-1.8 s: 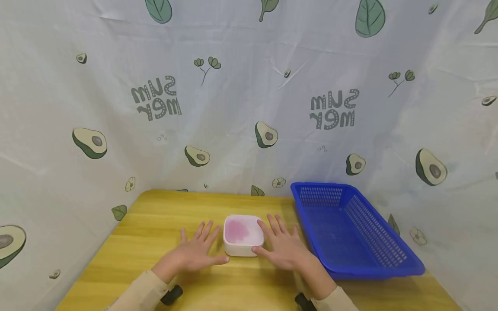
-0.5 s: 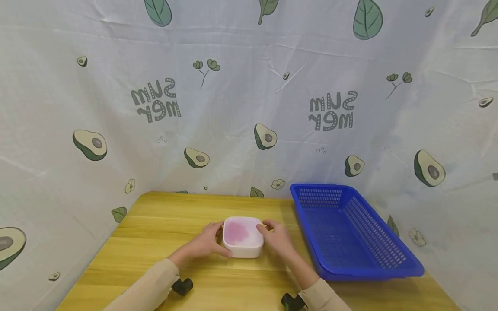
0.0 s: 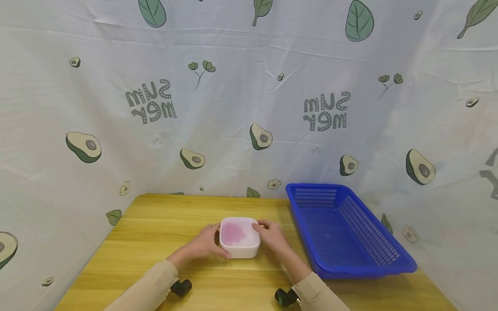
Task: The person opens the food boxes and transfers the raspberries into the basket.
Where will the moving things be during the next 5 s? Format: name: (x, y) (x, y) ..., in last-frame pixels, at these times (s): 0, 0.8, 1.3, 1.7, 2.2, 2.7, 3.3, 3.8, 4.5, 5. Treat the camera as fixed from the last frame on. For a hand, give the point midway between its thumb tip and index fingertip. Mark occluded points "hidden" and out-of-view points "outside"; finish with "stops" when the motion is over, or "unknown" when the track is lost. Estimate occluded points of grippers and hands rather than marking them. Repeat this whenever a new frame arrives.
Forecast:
translucent plastic lid: (240, 232) (240, 232) (241, 232) (241, 231) (241, 230) (242, 228) (243, 227) (244, 225) (255, 212) (266, 207)
right hand: (265, 225) (262, 226) (265, 224) (265, 222) (264, 220) (263, 218) (264, 216) (265, 214) (274, 213) (282, 209)

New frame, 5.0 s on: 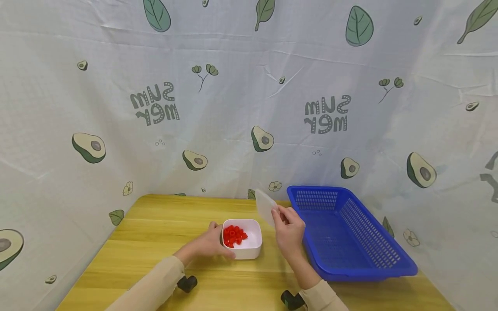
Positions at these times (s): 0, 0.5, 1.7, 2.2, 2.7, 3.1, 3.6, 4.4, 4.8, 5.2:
translucent plastic lid: (267, 208) (266, 215) (271, 225) stops
left hand: (242, 246) (242, 246) (244, 244) (237, 244) stops
right hand: (282, 211) (277, 221) (276, 240) (275, 239) (274, 235) (273, 231) (273, 231) (268, 226) (260, 224) (250, 224)

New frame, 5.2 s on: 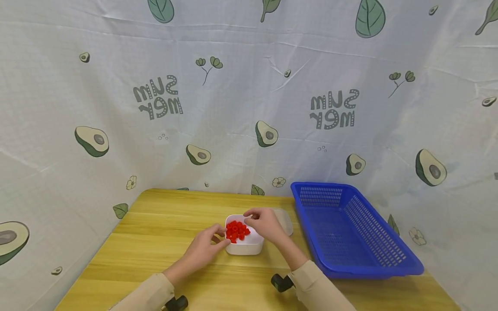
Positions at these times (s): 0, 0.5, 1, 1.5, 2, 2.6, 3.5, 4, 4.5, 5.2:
red raspberry: hidden hidden hidden hidden hidden hidden hidden hidden (242, 210) (272, 193)
right hand: (253, 220) (246, 224) (243, 229) (243, 230) (244, 232) (242, 234) (243, 233) (244, 226) (252, 214) (282, 194)

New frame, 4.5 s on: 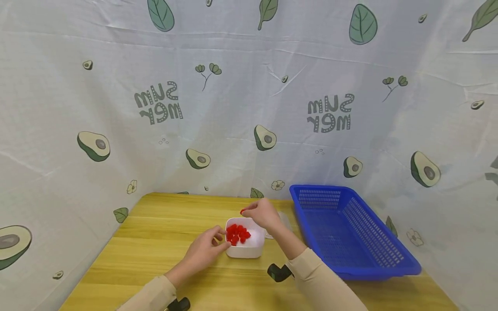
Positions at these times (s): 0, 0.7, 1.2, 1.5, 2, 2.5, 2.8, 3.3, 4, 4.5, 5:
red raspberry: (242, 212) (270, 195) (289, 189) (298, 187) (316, 194) (324, 204) (328, 209) (326, 215) stops
right hand: (251, 216) (280, 196) (301, 190) (311, 189) (329, 196) (339, 208) (345, 217) (345, 215) (312, 193) (291, 190) (276, 198)

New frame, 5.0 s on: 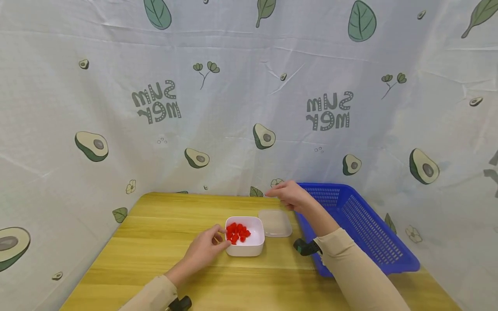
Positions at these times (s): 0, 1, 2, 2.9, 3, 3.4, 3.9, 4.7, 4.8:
right hand: (275, 196) (248, 221) (240, 238) (239, 244) stops

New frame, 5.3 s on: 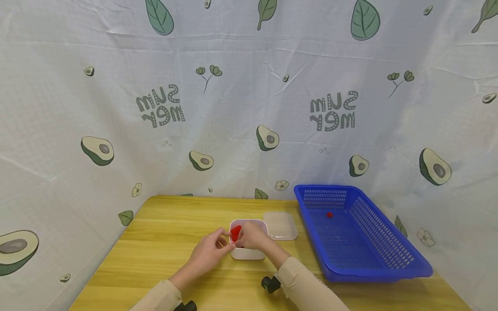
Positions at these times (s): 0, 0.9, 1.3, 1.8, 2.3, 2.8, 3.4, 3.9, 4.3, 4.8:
red raspberry: hidden hidden (242, 223) (252, 209) (268, 199) (289, 195) (311, 198) (323, 208) (329, 213) (332, 220)
right hand: (245, 248) (247, 234) (249, 222) (260, 209) (277, 198) (298, 193) (320, 199) (339, 208) (345, 215) (349, 219)

